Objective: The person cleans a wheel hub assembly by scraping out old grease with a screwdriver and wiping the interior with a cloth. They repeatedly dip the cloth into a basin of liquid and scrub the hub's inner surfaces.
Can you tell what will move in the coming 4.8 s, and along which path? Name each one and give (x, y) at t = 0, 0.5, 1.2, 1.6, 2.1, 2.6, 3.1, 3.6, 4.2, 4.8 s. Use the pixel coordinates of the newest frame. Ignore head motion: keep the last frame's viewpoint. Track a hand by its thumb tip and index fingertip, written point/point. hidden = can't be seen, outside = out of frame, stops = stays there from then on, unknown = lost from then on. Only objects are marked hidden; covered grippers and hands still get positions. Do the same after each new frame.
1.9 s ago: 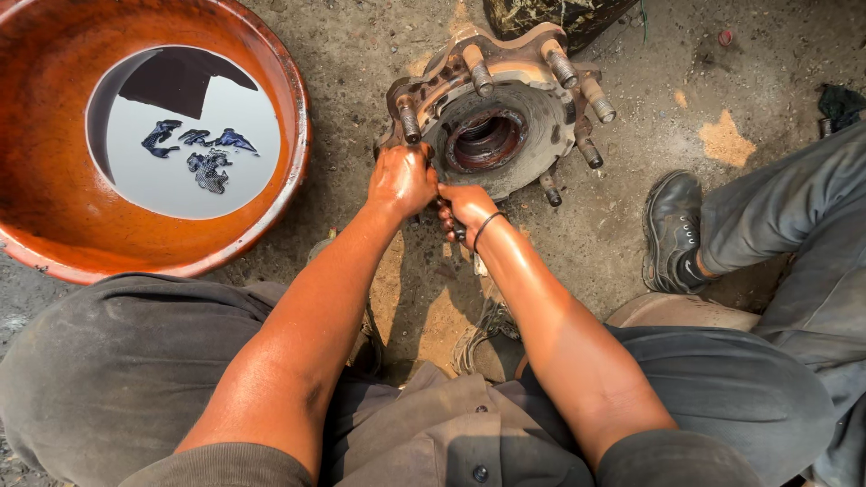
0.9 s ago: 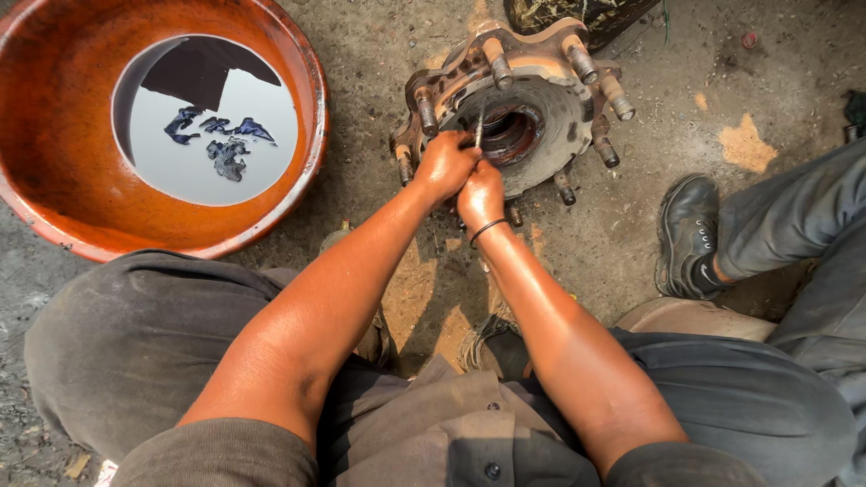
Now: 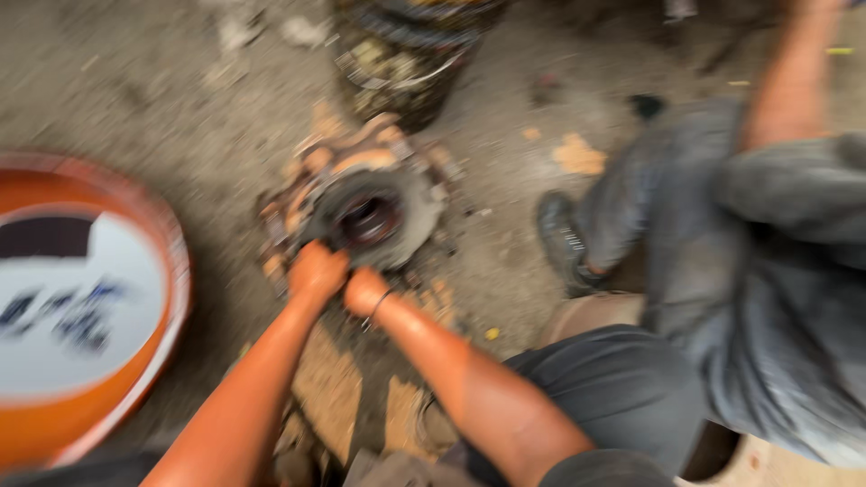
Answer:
black-handled screwdriver: (341, 274) (344, 291) (401, 304) (429, 310) (441, 300) (454, 288) stops
dark blue cloth: (68, 314) (68, 314) (68, 314) (68, 314) (68, 314) (72, 318) (90, 291) outside outside outside
left hand: (338, 253)/(323, 253) (348, 197)/(363, 183) (276, 196)/(262, 200) (275, 186)/(268, 195) (186, 221)/(186, 232) (165, 301)/(107, 302) (92, 301)/(90, 310) outside outside outside
right hand: (343, 284)/(341, 293) (326, 306)/(344, 309) (336, 264)/(336, 272) (428, 313)/(436, 310) (468, 300)/(471, 288) (410, 349)/(415, 348) (319, 360)/(350, 357) (184, 286)/(199, 288) outside outside

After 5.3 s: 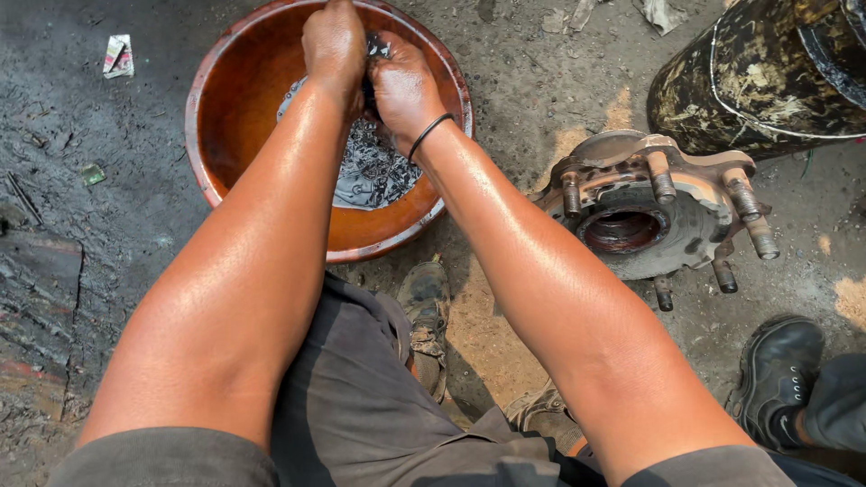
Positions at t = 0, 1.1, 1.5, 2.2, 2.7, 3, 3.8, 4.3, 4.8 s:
dark blue cloth: (375, 57) (641, 213) (720, 239) (723, 226) (732, 233) (608, 240) (692, 215) (646, 221) (608, 262)
left hand: outside/(352, 27) (523, 60)/(500, 38) (636, 170)/(620, 122) (613, 159)/(589, 131) (618, 154)/(589, 136) (619, 157)/(589, 138) (605, 140)/(581, 138) (604, 140)/(578, 137) (609, 131)/(581, 129)
right hand: (367, 66)/(353, 40) (575, 172)/(588, 159) (670, 232)/(685, 236) (646, 208)/(652, 224) (633, 204)/(643, 220) (540, 247)/(546, 229) (578, 203)/(591, 198) (540, 215)/(555, 209) (572, 262)/(573, 272)

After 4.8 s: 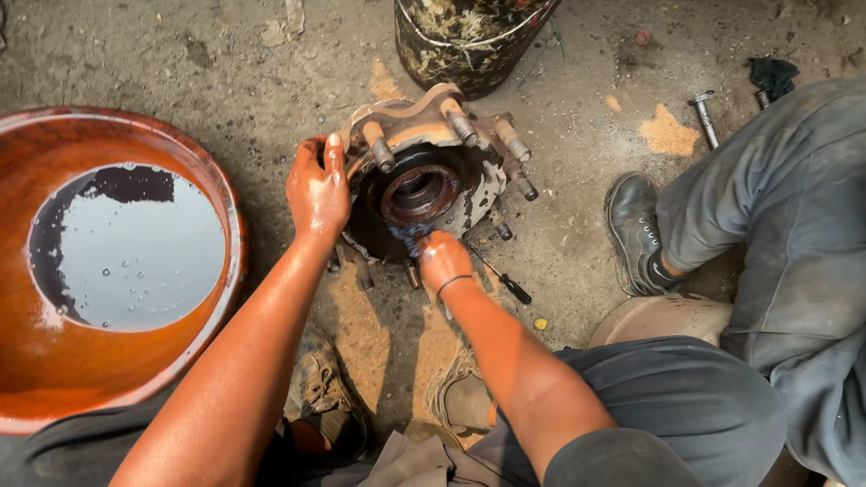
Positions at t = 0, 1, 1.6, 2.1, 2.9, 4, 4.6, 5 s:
dark blue cloth: (413, 239) (462, 216) (477, 158) (483, 162) (466, 193) (410, 230) (454, 208) (382, 184)
right hand: (426, 243)/(434, 249) (454, 233)/(460, 232) (480, 176)/(489, 161) (485, 179)/(495, 177) (452, 211)/(461, 200) (396, 235)/(401, 238) (451, 217)/(454, 217) (372, 211)/(371, 222)

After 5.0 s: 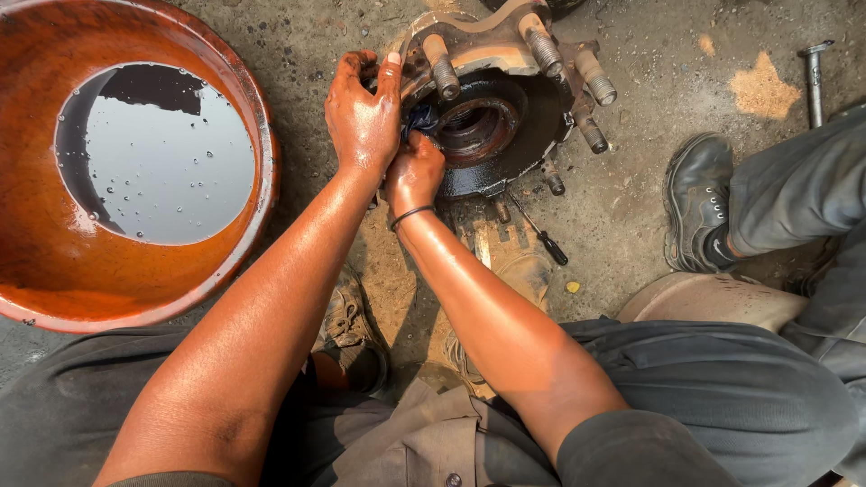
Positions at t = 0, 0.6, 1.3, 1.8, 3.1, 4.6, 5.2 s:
dark blue cloth: (421, 123) (459, 179) (477, 91) (462, 180) (438, 131) (435, 179) (509, 102)
right hand: (406, 153)/(404, 165) (457, 206)/(466, 197) (460, 97)/(461, 88) (453, 194)/(458, 202) (453, 152)/(455, 144) (406, 199)/(423, 189) (534, 92)/(530, 111)

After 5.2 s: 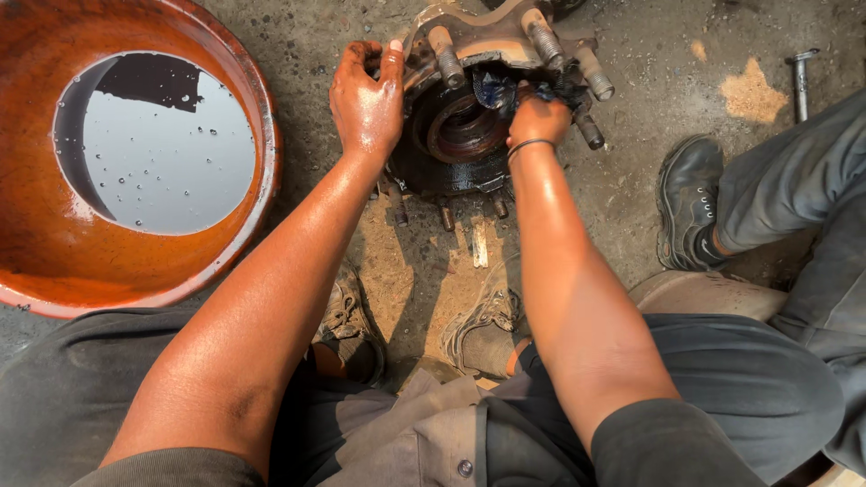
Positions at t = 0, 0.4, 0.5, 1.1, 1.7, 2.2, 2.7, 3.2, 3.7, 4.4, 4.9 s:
dark blue cloth: (503, 92) (499, 89) (498, 84) (519, 95) (493, 82) (438, 108) (490, 70) (536, 98) (431, 103) (400, 148) (413, 129)
right hand: (528, 82)/(524, 102) (504, 86)/(538, 84) (474, 99)/(491, 89) (512, 88)/(514, 97) (501, 84)/(510, 105) (440, 134)/(451, 130) (447, 102)/(468, 99) (522, 91)/(517, 104) (450, 116)/(454, 115) (415, 161)/(417, 147) (410, 158)/(429, 139)

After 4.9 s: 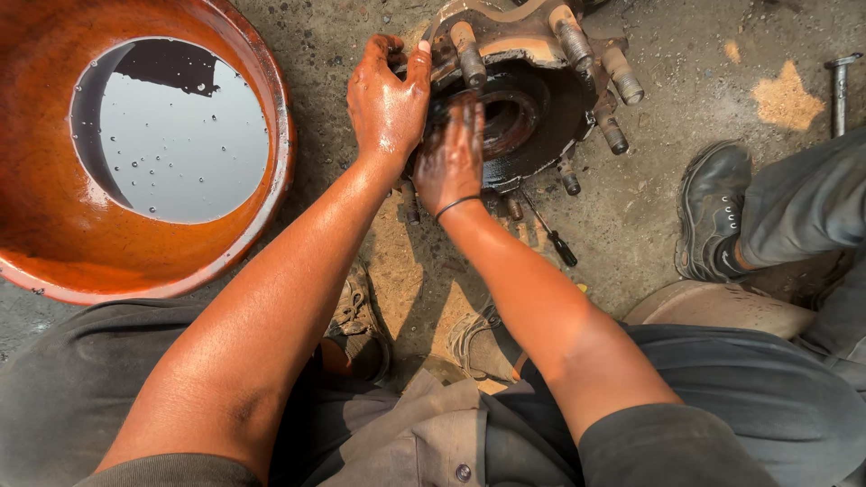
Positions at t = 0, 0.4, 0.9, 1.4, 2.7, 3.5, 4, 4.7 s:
dark blue cloth: (433, 129) (414, 173) (430, 157) (453, 172) (446, 105) (456, 90) (449, 177) (436, 166)
right hand: (429, 158)/(448, 139) (433, 175)/(436, 167) (440, 206)/(438, 187) (447, 197)/(476, 178) (470, 104)/(449, 106) (488, 101)/(492, 110) (452, 207)/(448, 174) (454, 203)/(446, 179)

